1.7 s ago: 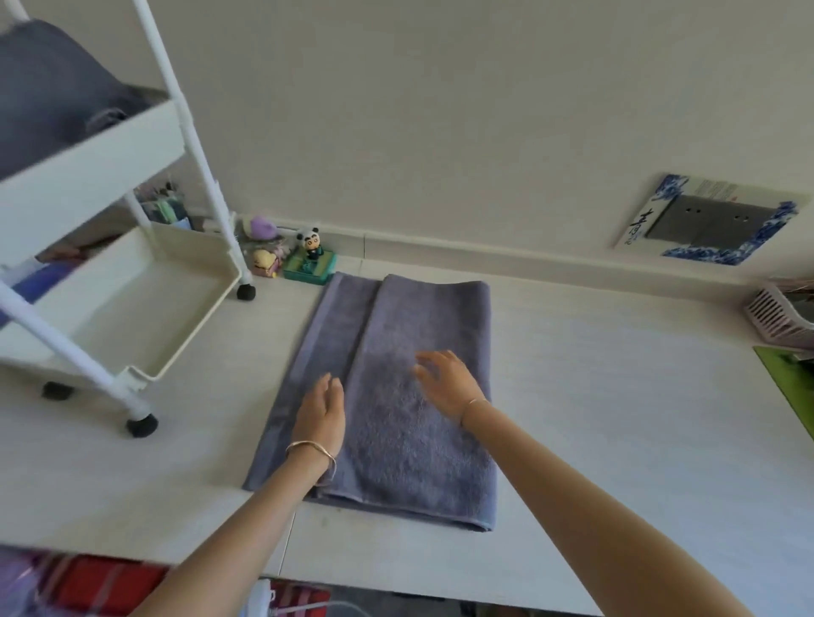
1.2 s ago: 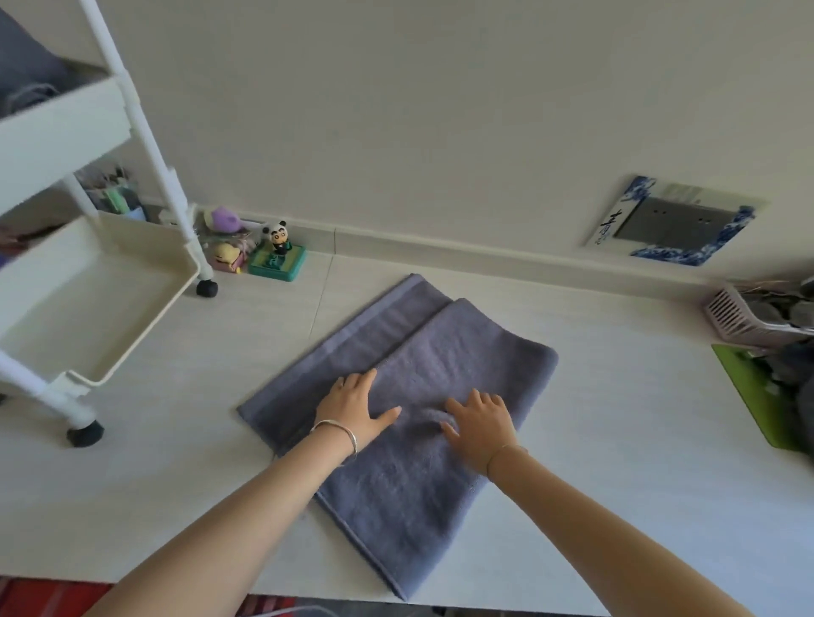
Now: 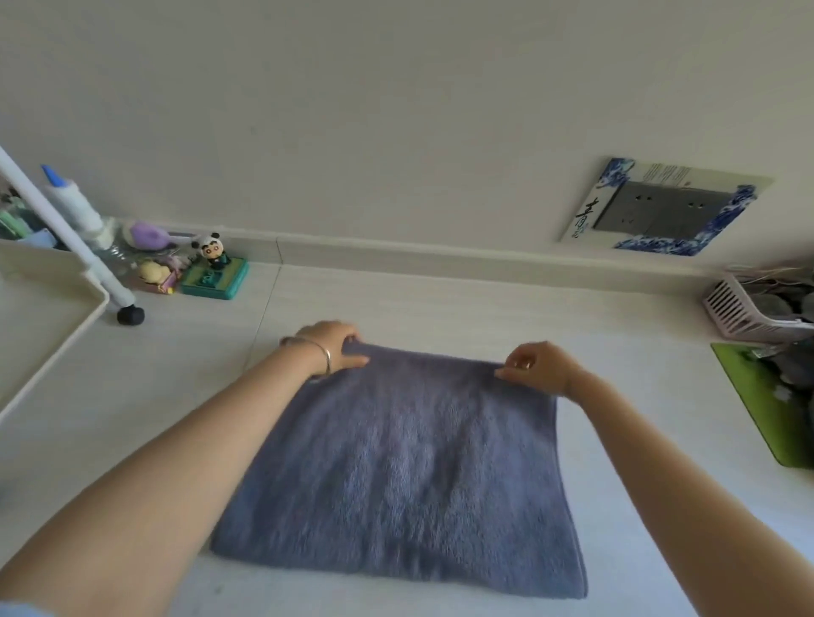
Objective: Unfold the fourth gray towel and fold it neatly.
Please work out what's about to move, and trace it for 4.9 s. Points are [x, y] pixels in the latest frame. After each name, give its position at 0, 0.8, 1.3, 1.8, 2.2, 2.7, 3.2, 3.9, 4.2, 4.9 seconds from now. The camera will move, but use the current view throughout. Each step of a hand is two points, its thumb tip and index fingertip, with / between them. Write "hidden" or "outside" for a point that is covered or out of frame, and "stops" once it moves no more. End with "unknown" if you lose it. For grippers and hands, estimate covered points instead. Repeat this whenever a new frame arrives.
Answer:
gray towel: [410, 464] [413, 449] [413, 449] [413, 449] [413, 449] [412, 448] [374, 463] [332, 439] [315, 458] [294, 491]
left hand: [369, 358]/[359, 344] [382, 383]/[372, 355] [396, 430]/[381, 400] [377, 506]/[377, 468] [350, 502]/[333, 452] [322, 482]/[294, 441] [257, 432]/[270, 423] [239, 431]/[277, 424] [280, 442]/[289, 388] [255, 427]/[279, 376]
right hand: [496, 373]/[508, 373] [473, 376]/[478, 356] [467, 413]/[484, 379] [409, 499]/[419, 460] [489, 525]/[509, 471] [537, 485]/[559, 480] [445, 420]/[452, 391] [259, 446]/[279, 420] [343, 406]/[360, 369] [343, 448]/[356, 456]

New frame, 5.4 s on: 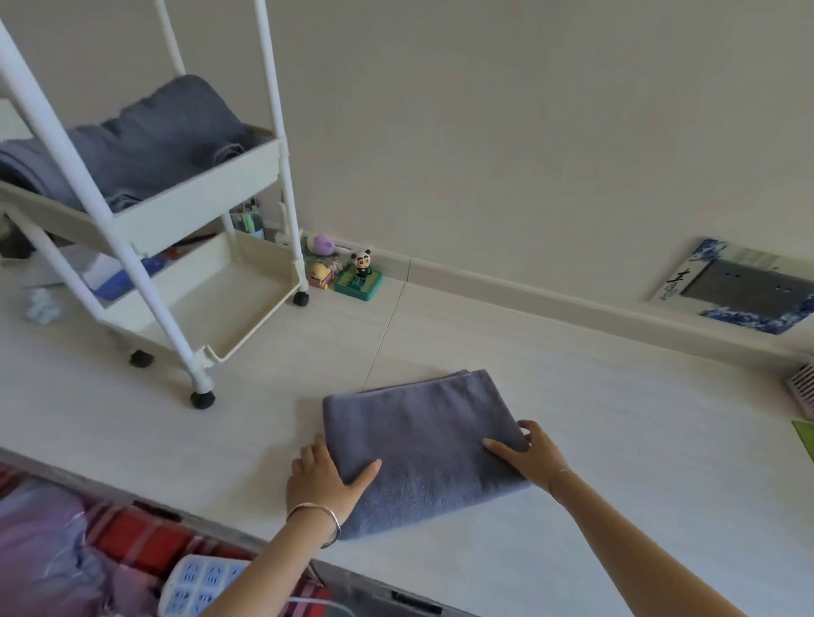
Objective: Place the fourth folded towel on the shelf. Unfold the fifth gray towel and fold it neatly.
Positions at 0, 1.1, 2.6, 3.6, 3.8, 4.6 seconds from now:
gray towel: [420, 448] [340, 191] [168, 99] [146, 125] [148, 119] [250, 111]
left hand: [380, 460]/[319, 433] [245, 181]/[259, 188] [119, 74]/outside [202, 200]/[124, 159] [206, 195]/[122, 145] [592, 166]/[563, 131]
right hand: [483, 443]/[514, 426] [408, 140]/[402, 159] [192, 39]/[197, 41] [214, 117]/[207, 136] [230, 123]/[210, 114] [672, 176]/[671, 146]

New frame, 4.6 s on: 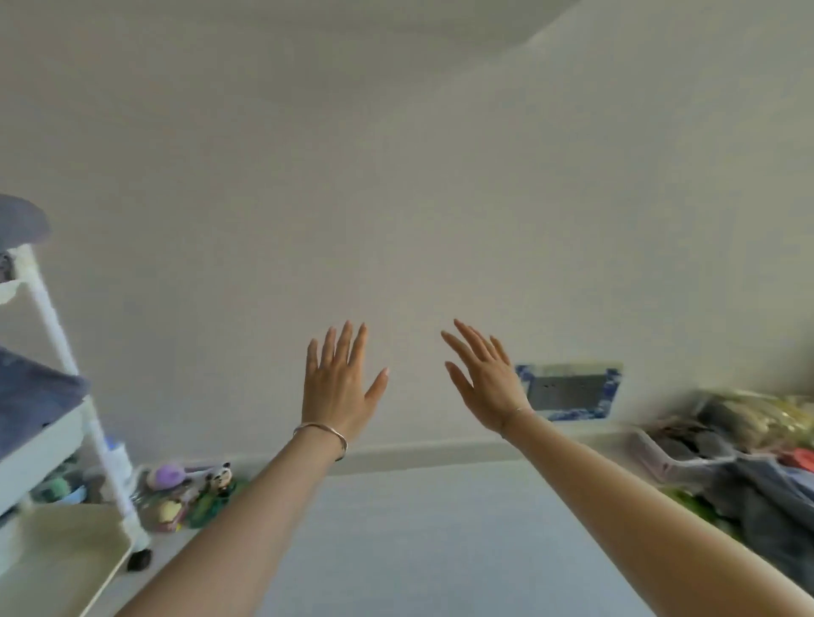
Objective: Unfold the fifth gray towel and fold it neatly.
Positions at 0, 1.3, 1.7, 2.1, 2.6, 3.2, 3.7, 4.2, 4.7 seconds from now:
gray towel: [769, 511] [769, 511] [800, 531] outside [747, 367] outside outside outside outside
left hand: [385, 367]/[360, 337] [778, 515]/[717, 480] [788, 510]/[732, 475] outside/[795, 367] [733, 261]/[665, 206] [385, 531]/[374, 536] [483, 582]/[460, 560] outside/[471, 599] [501, 575]/[496, 578]
right hand: [445, 360]/[442, 330] [778, 566]/outside outside outside [748, 293]/[739, 242] [413, 606]/[425, 550] [513, 578]/[517, 565] [534, 590]/[537, 583] [602, 609]/outside

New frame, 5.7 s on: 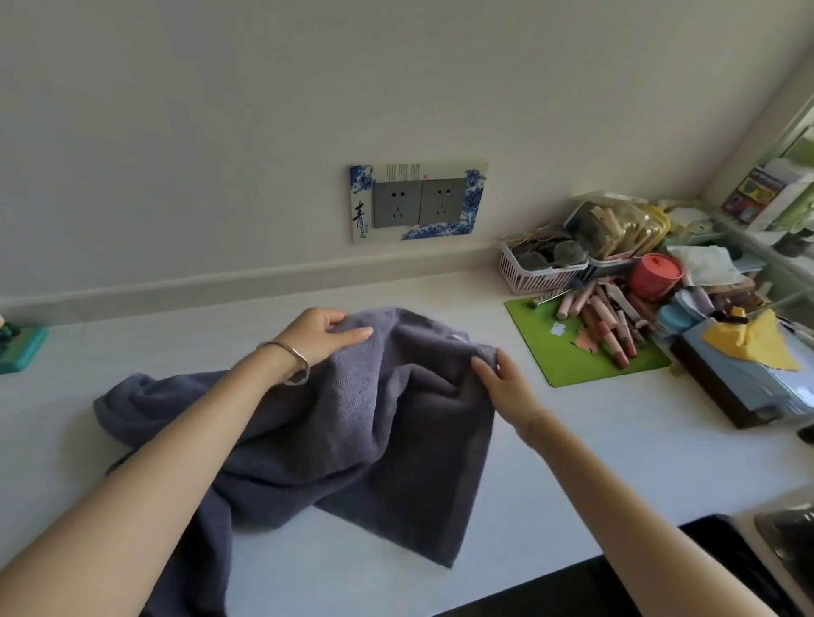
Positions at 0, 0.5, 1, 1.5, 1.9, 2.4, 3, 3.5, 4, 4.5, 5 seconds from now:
gray towel: [337, 439] [383, 401] [338, 405] [338, 405] [292, 417] [274, 424] [239, 418] [291, 431] [291, 431] [381, 417] [396, 380]
left hand: [371, 332]/[362, 343] [434, 326]/[427, 307] [449, 378]/[434, 353] [321, 341]/[303, 313] [166, 368]/[177, 372] [193, 357]/[200, 393] [159, 334]/[153, 363] [299, 366]/[290, 343] [414, 360]/[396, 346] [436, 327]/[433, 327] [512, 378]/[487, 358]
right hand: [470, 360]/[472, 366] [573, 331]/[583, 327] [506, 380]/[497, 354] [374, 358]/[378, 328] [218, 376]/[253, 361] [216, 372]/[234, 378] [244, 329]/[266, 329] [340, 373]/[348, 361] [514, 377]/[541, 359] [546, 367]/[569, 377] [588, 374]/[601, 395]

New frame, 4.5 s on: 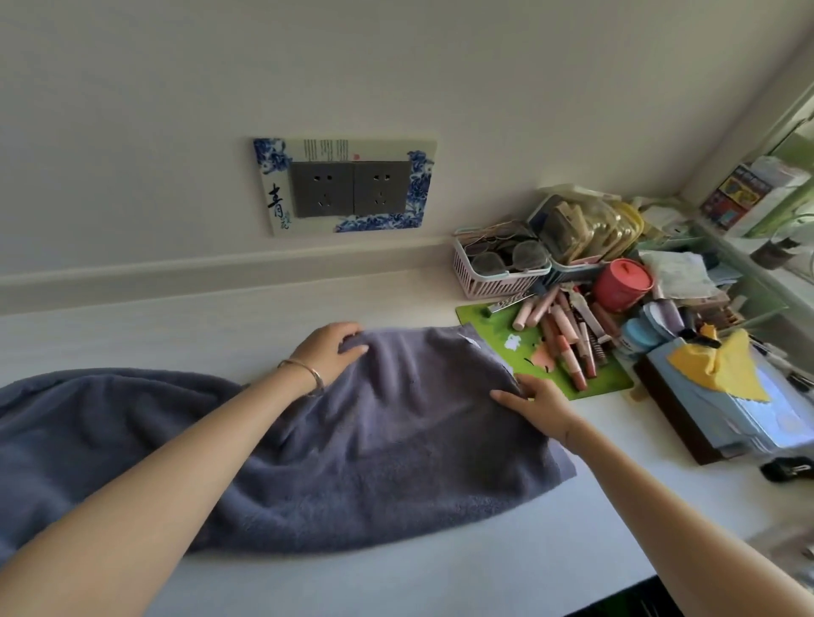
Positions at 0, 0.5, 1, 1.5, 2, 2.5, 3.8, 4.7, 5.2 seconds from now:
gray towel: [286, 458] [300, 417] [322, 434] [327, 470] [327, 470] [323, 464] [205, 497] [152, 477] [80, 510]
left hand: [363, 345]/[361, 344] [449, 409]/[428, 378] [448, 410]/[435, 376] [458, 453]/[434, 408] [441, 463]/[421, 432] [442, 439]/[426, 407] [4, 494]/[8, 446] outside outside
right hand: [491, 394]/[516, 408] [538, 405]/[553, 425] [566, 416]/[572, 424] [552, 429]/[569, 402] [488, 440]/[492, 406] [533, 343]/[524, 340] [164, 471]/[186, 436] outside outside

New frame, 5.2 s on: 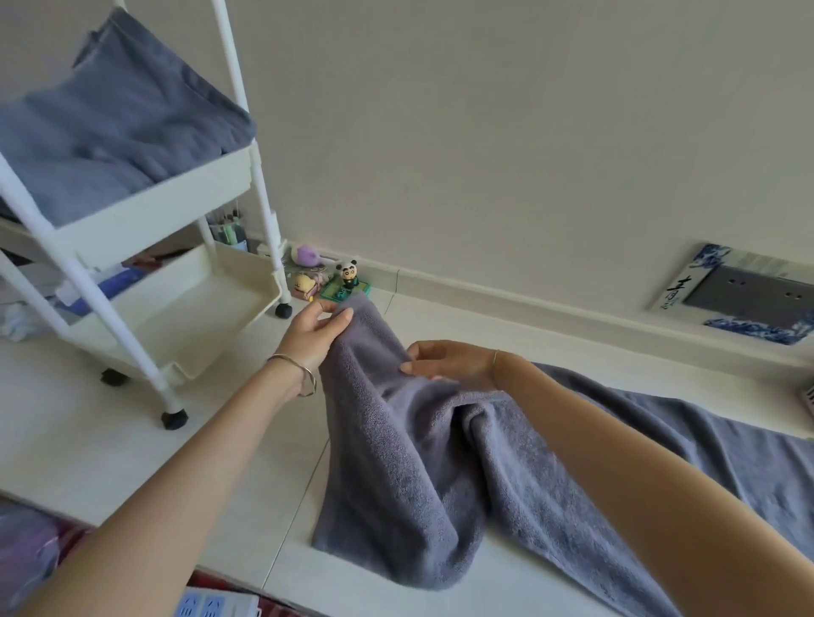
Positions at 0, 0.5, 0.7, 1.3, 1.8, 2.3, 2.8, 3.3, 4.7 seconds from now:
gray towel: [502, 458] [508, 441] [509, 473] [509, 473] [509, 473] [509, 473] [509, 473] [581, 510] [483, 474]
left hand: [351, 310]/[348, 314] [349, 335]/[332, 313] [371, 409]/[368, 392] [395, 434]/[392, 402] [469, 464]/[449, 424] [716, 511]/[695, 467] outside outside [735, 511]/[714, 543]
right hand: [400, 371]/[411, 373] [403, 308]/[404, 300] [419, 361]/[415, 356] [444, 434]/[456, 401] [526, 455]/[535, 422] outside outside outside outside

